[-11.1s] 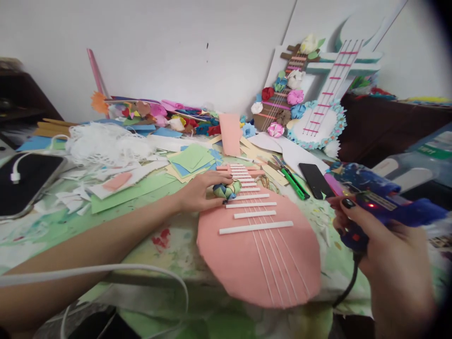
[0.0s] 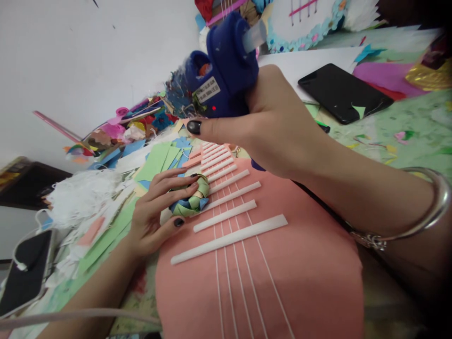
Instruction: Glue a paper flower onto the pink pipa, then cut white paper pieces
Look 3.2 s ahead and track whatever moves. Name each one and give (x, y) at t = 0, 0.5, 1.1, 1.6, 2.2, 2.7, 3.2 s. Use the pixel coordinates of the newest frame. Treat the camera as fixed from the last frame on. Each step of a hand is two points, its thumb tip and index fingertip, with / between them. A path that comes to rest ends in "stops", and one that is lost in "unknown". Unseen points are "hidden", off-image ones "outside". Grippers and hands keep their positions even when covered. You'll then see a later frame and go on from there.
blue hot glue gun: hidden hidden (241, 61) (259, 45) hidden (202, 110) (198, 164)
green and blue paper flower: (191, 195) (188, 195) (185, 192) (191, 189) (148, 166) (127, 173) (130, 186)
pink paper pipa: (227, 219) (227, 219) (227, 219) (232, 216) (186, 144) (85, 97) (100, 129)
left hand: (186, 218)/(199, 190) (184, 219)/(194, 183) (153, 176)/(184, 176) (198, 166)/(204, 166) (142, 150)/(137, 140) (90, 154)/(82, 146) (94, 167)/(94, 160)

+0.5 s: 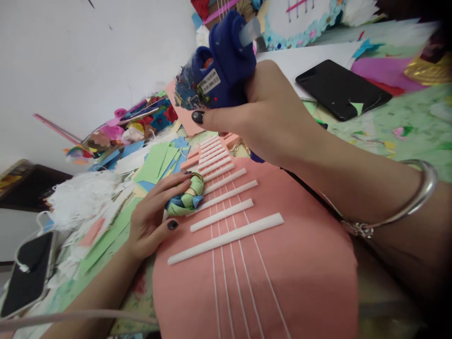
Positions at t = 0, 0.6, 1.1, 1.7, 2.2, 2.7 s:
blue hot glue gun: hidden (233, 59) (251, 43) hidden (192, 109) (191, 164)
green and blue paper flower: (186, 195) (183, 192) (189, 189) (146, 167) (123, 174) (126, 187)
pink paper pipa: (224, 218) (224, 218) (230, 215) (181, 144) (77, 99) (92, 130)
left hand: (182, 219)/(191, 182) (151, 177)/(182, 176) (196, 165)/(201, 166) (139, 151)/(133, 141) (86, 155)/(78, 148) (90, 168)/(90, 161)

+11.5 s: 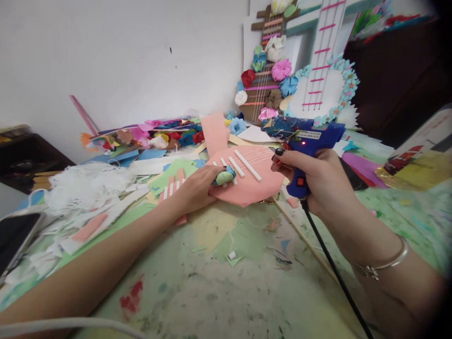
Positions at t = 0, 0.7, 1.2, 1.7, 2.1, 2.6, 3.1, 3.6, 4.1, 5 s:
blue hot glue gun: (307, 143) (331, 140) (277, 160) (275, 162) (276, 164) (275, 163) (277, 164) (277, 166) (280, 165) (301, 153)
green and blue paper flower: (224, 176) (227, 159) (232, 155) (236, 157) (237, 156) (241, 153) (244, 151) (245, 151) (245, 150) (238, 155)
pink paper pipa: (237, 173) (240, 167) (244, 174) (246, 177) (247, 177) (246, 176) (248, 175) (248, 175) (248, 174) (250, 170)
left hand: (220, 191)/(228, 173) (222, 178)/(235, 156) (225, 174)/(238, 154) (234, 174)/(235, 160) (234, 174)/(236, 159) (243, 174)/(239, 159) (239, 173)/(244, 156) (250, 174)/(251, 155) (246, 174)/(248, 155) (235, 173)/(236, 159)
right hand: (278, 153)/(282, 153) (296, 165)/(300, 139) (278, 178)/(288, 177) (279, 180)/(286, 179) (278, 179)/(285, 180) (273, 178)/(279, 179) (274, 178)/(281, 181) (277, 178)/(283, 182) (283, 180)/(290, 184) (296, 170)/(306, 170)

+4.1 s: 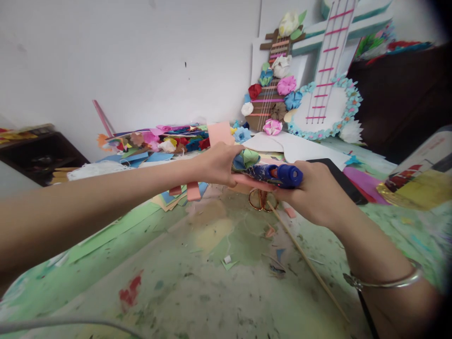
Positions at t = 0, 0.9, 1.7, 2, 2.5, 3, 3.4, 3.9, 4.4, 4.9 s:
blue hot glue gun: (277, 175) (296, 165) (300, 162) (304, 159) (303, 156) (304, 154) (303, 154) (296, 183) (286, 185) (279, 186)
green and blue paper flower: (246, 159) (239, 163) (239, 167) (238, 176) (235, 189) (241, 189) (242, 189) (238, 185) (233, 178) (234, 175)
left hand: (245, 181)/(249, 163) (236, 180)/(238, 166) (235, 181)/(239, 171) (235, 187)/(243, 180) (224, 211)/(244, 188) (229, 211)/(250, 197) (230, 209)/(253, 202) (229, 202)/(244, 185) (227, 194)/(240, 171) (228, 196)/(238, 166)
right hand: (279, 189)/(286, 194) (291, 180)/(300, 181) (298, 181)/(313, 179) (296, 178)/(312, 176) (298, 177)/(311, 173) (300, 174)/(310, 169) (299, 173)/(306, 168) (289, 198)/(291, 191) (277, 201)/(280, 197) (271, 200)/(281, 200)

